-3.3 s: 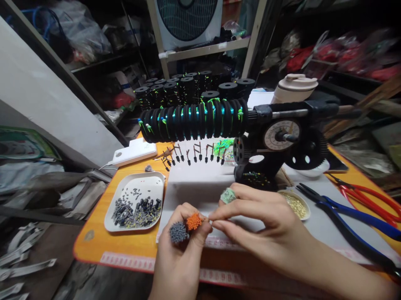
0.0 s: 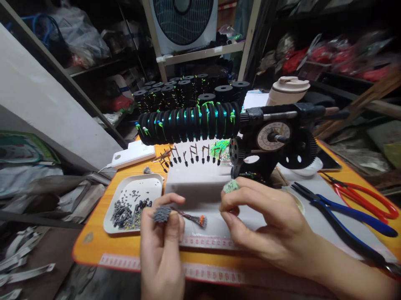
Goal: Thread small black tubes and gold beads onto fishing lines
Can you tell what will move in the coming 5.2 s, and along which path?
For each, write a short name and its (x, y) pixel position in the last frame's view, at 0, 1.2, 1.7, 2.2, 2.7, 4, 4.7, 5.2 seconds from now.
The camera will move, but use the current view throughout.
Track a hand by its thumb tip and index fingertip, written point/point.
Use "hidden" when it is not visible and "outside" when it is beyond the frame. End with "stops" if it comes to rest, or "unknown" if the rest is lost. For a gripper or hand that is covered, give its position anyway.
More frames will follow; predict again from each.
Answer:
bundle of grey rubber stoppers on wires: (162, 215) (181, 209) (186, 208) (184, 205) (186, 208) (150, 198) (148, 234) (149, 240)
left hand: (173, 207)/(170, 212) (195, 211)/(200, 224) (199, 213)/(203, 223) (200, 209)/(202, 220) (200, 212)/(197, 216) (151, 201)/(155, 203) (194, 223)/(201, 216) (194, 223)/(200, 228)
right hand: (228, 209)/(226, 216) (219, 207)/(214, 212) (218, 199)/(221, 210) (215, 210)/(210, 214) (218, 222)/(206, 218) (218, 219)/(210, 220) (223, 222)/(217, 231) (225, 221)/(219, 231)

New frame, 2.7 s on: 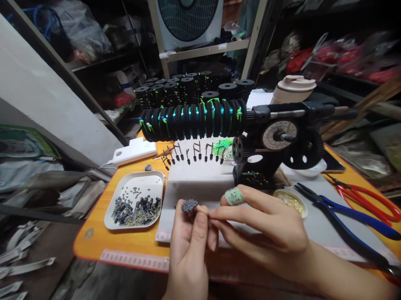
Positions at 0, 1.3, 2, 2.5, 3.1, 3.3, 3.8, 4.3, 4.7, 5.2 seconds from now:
bundle of grey rubber stoppers on wires: (189, 206) (152, 195) (151, 231) (152, 237) (153, 237) (152, 238) (152, 238) (152, 239) (152, 235) (153, 240)
left hand: (204, 211)/(200, 214) (153, 198)/(157, 200) (197, 220)/(205, 214) (197, 221)/(203, 226) (197, 220)/(204, 227) (196, 221)/(203, 228) (196, 221)/(203, 227) (197, 220)/(202, 226) (202, 226)/(203, 228) (193, 211)/(198, 226)
right hand: (222, 220)/(210, 216) (222, 217)/(213, 218) (227, 221)/(221, 230) (229, 220)/(223, 229) (229, 221)/(222, 230) (228, 221)/(221, 228) (229, 220)/(223, 230) (228, 220)/(222, 229) (226, 230)/(205, 216) (221, 220)/(213, 224)

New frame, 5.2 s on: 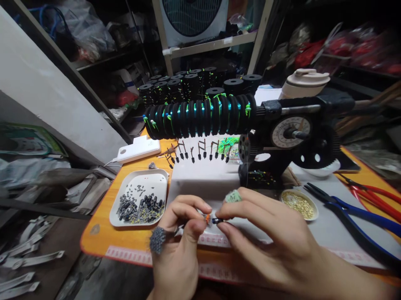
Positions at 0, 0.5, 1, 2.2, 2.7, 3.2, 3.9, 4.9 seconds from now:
bundle of grey rubber stoppers on wires: (157, 240) (164, 243) (156, 213) (191, 212) outside (219, 237) hidden (200, 203)
blue-handled pliers: (335, 204) (335, 204) (335, 204) (285, 244) hidden outside (346, 202) (340, 203)
small black tube fitting: (216, 221) (216, 220) (205, 209) hidden hidden hidden (233, 201) hidden
left hand: (198, 211)/(203, 226) (207, 212)/(210, 227) (200, 197)/(201, 207) (226, 200)/(228, 220) (242, 232)/(270, 240) (244, 198)/(280, 170) (233, 230)/(257, 237) (211, 205)/(223, 226)
right hand: (228, 221)/(220, 225) (232, 219)/(223, 223) outside (305, 278)/(283, 241) unknown

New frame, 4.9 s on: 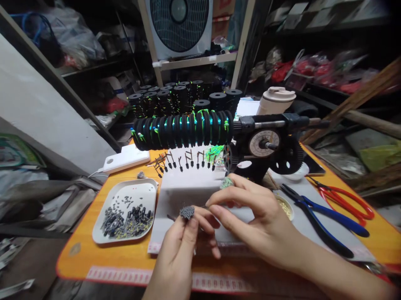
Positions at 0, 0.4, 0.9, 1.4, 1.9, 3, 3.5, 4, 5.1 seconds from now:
bundle of grey rubber stoppers on wires: (187, 212) (197, 215) (187, 213) (190, 218) (175, 220) (176, 223) (162, 221) (142, 289) (166, 236)
left hand: (197, 214)/(209, 234) (210, 214)/(217, 229) (201, 214)/(199, 224) (205, 221)/(200, 223) (188, 218)/(187, 236) (195, 224)/(193, 225) (194, 221)/(188, 214) (201, 253)/(199, 262) (202, 241)/(206, 240)
right hand: (214, 206)/(212, 215) (210, 209)/(204, 214) (213, 216)/(208, 221) (215, 222)/(208, 227) (215, 219)/(205, 223) (214, 232)/(209, 237) (225, 220)/(219, 223) (229, 235)/(216, 248) (179, 103)/(178, 97)

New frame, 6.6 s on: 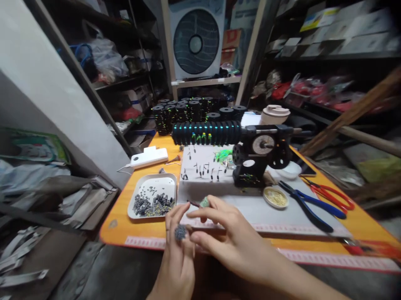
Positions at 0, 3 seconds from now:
left hand: (189, 230)/(186, 209) (149, 172)/(148, 167)
right hand: (194, 234)/(187, 224) (249, 223)/(245, 212)

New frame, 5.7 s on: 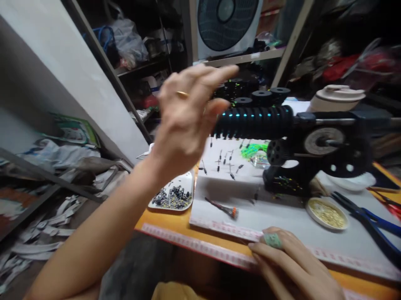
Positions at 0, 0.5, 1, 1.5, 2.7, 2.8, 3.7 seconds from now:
left hand: (230, 103)/(230, 78) (158, 174)/(160, 178) (176, 184)/(179, 186) (248, 255)/(229, 245) (246, 264)/(225, 243) (248, 265)/(225, 243) (249, 271)/(225, 249)

